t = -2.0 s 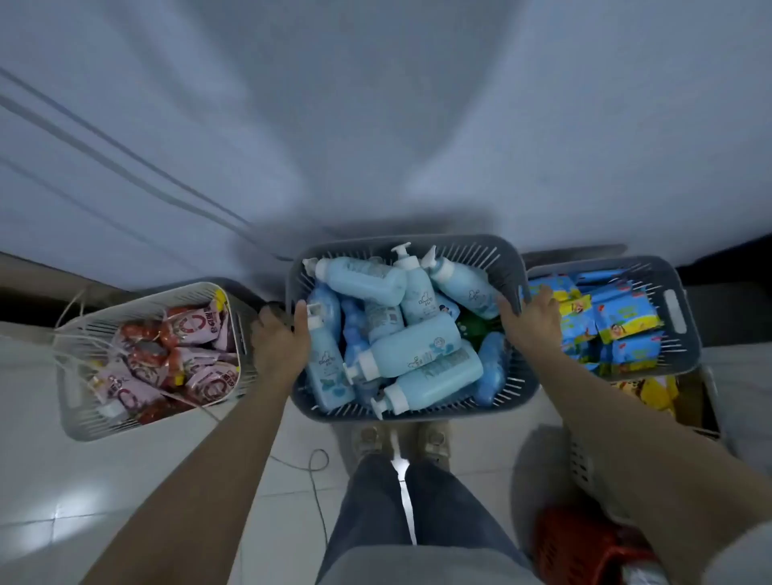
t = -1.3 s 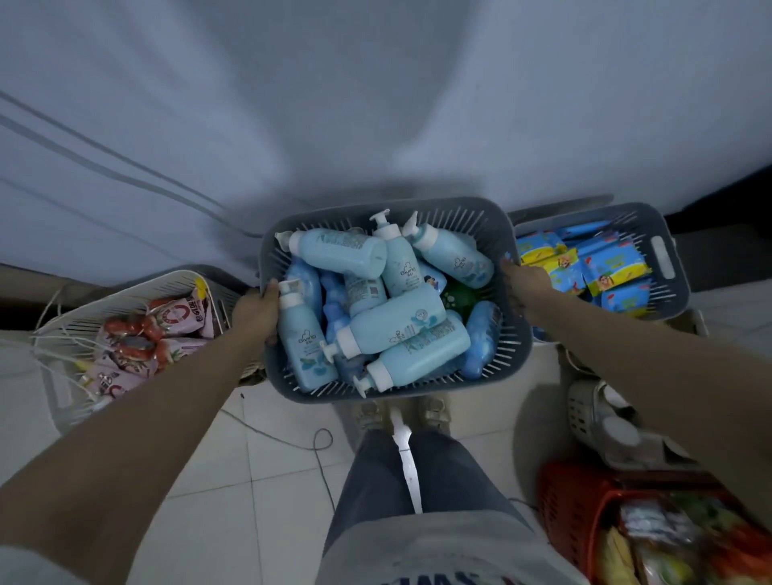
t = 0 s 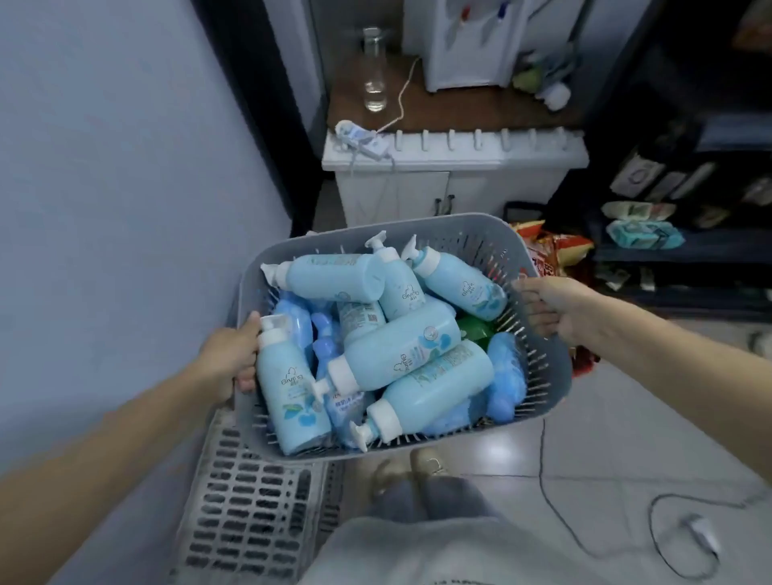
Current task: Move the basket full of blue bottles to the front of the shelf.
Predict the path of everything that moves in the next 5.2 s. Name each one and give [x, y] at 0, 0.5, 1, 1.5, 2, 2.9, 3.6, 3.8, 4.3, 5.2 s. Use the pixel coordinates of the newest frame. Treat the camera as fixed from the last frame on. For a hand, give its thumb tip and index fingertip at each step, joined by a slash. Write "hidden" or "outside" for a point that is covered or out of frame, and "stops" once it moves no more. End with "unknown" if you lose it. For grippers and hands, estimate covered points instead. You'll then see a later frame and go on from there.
gray plastic basket: [402, 335] [566, 412] outside outside hidden hidden hidden outside outside outside
light blue pump bottle: [291, 392] [441, 377] [734, 546] outside outside hidden hidden hidden outside outside
light blue pump bottle: [396, 347] [555, 418] outside outside outside hidden hidden outside outside outside
light blue pump bottle: [332, 277] [559, 315] outside outside hidden hidden hidden hidden outside outside
light blue pump bottle: [431, 391] [557, 486] outside outside outside hidden hidden hidden outside outside
light blue pump bottle: [361, 320] [549, 370] outside outside hidden hidden hidden hidden outside outside
light blue pump bottle: [398, 285] [606, 365] outside outside hidden hidden hidden outside outside outside
light blue pump bottle: [461, 282] [681, 422] outside outside hidden hidden hidden hidden outside outside
left hand: [260, 307]/[256, 340] [465, 282]/[439, 306] outside outside unknown
right hand: [511, 283]/[537, 295] [749, 475]/outside outside unknown

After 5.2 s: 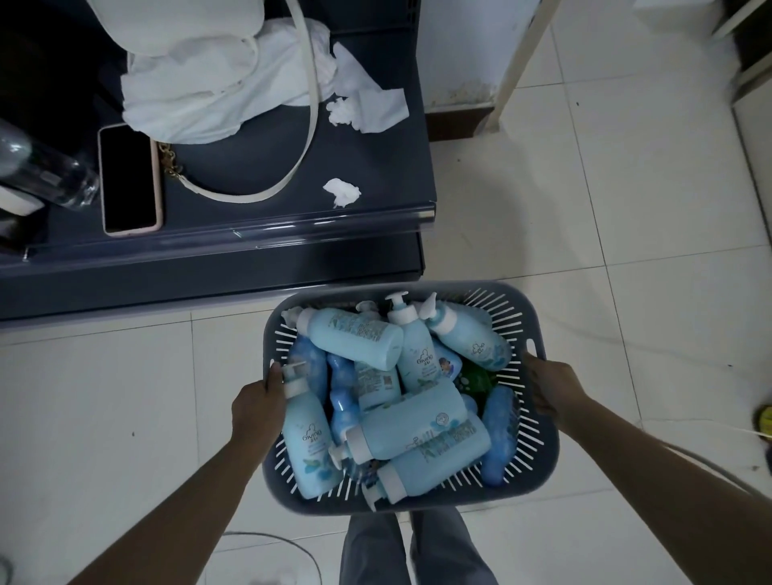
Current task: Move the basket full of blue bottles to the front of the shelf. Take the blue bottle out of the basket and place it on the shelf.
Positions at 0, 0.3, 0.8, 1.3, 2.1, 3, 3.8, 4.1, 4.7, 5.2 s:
gray plastic basket: [409, 398] [407, 393] [399, 382] stops
light blue pump bottle: [308, 438] [306, 435] [300, 412] [303, 407] hidden hidden hidden hidden hidden hidden
light blue pump bottle: [407, 423] [403, 419] [389, 424] [395, 423] hidden hidden hidden hidden hidden hidden
light blue pump bottle: [434, 460] [431, 456] [417, 476] stops
left hand: [274, 357]/[287, 402] [269, 359]/[282, 403] [334, 416]/[287, 441] [337, 406]/[290, 433] unknown
right hand: [519, 349]/[531, 374] [517, 348]/[520, 376] [369, 451]/[372, 379] [393, 449]/[390, 386] unknown

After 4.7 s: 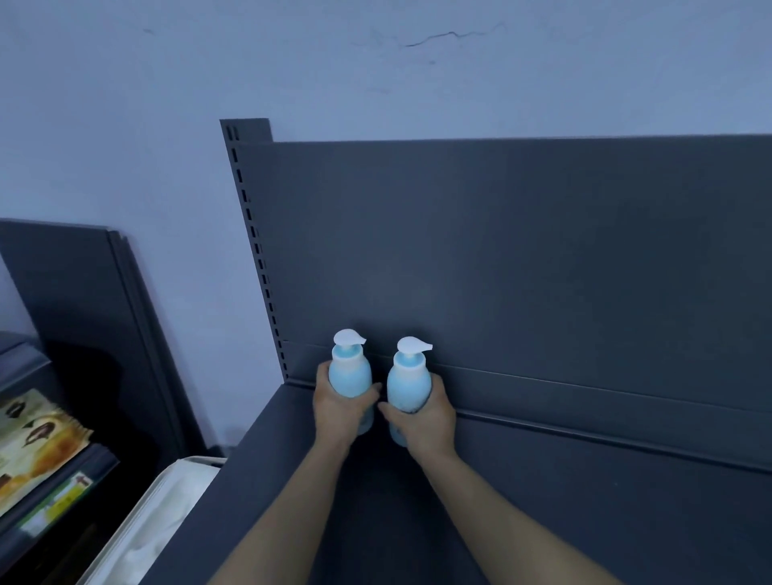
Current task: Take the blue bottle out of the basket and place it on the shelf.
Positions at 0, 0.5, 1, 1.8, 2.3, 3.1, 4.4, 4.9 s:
light blue pump bottle: [408, 392] [407, 386] [420, 402] stops
left hand: [381, 385]/[348, 367] [384, 386]/[344, 358] [491, 317]/[451, 256] unknown
right hand: [380, 408]/[410, 380] [375, 406]/[413, 372] [553, 316]/[598, 258] unknown

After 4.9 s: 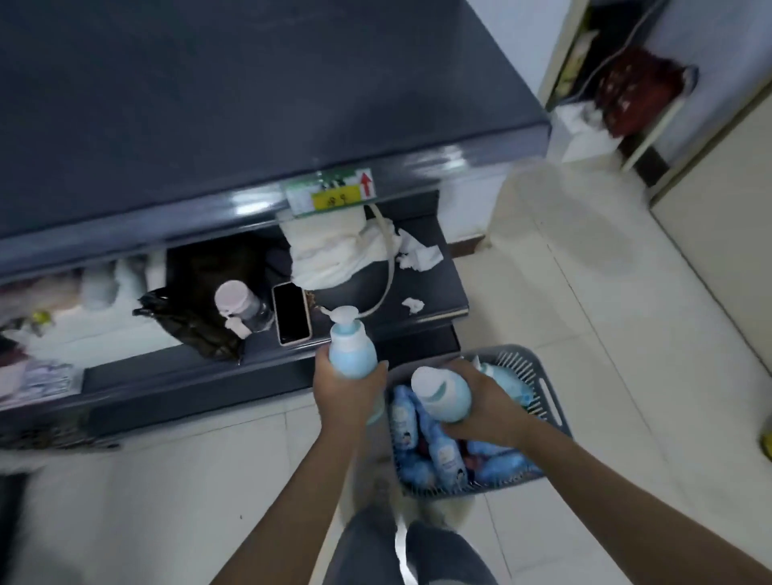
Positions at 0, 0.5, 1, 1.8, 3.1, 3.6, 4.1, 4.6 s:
light blue pump bottle: [355, 362] [91, 348] outside outside outside stops
light blue pump bottle: [443, 394] [186, 349] outside outside outside stops
left hand: [385, 362]/[347, 347] [126, 330]/[36, 336] outside outside outside outside [351, 212]/[361, 96] [521, 315]/[528, 265]
right hand: [442, 429]/[434, 372] [192, 409]/[177, 324] outside outside outside outside [431, 230]/[540, 162] [561, 343]/[618, 324]

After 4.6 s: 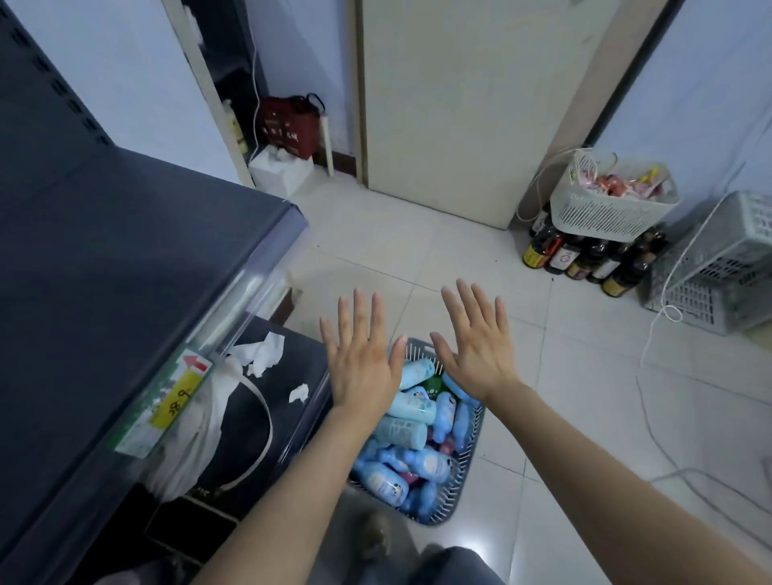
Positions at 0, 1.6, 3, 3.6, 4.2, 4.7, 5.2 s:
light blue pump bottle: [401, 432] [401, 431] outside hidden hidden hidden hidden
light blue pump bottle: [411, 409] [402, 409] outside hidden hidden hidden hidden
left hand: [399, 336]/[371, 302] [382, 415]/[392, 418] outside unknown
right hand: [434, 330]/[446, 290] [400, 419]/[402, 398] outside unknown

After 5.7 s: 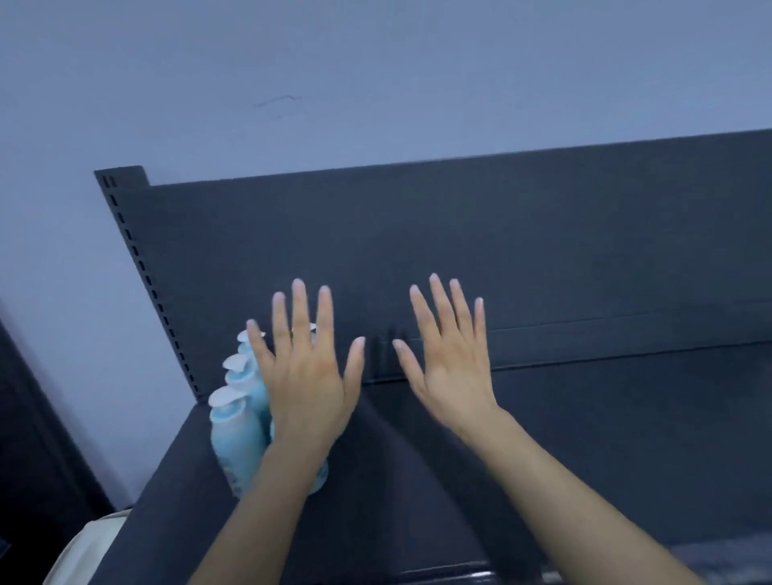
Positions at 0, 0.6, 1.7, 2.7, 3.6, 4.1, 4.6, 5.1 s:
left hand: [351, 333]/[316, 292] outside outside outside outside outside outside outside
right hand: [401, 335]/[419, 286] outside outside outside outside outside outside outside

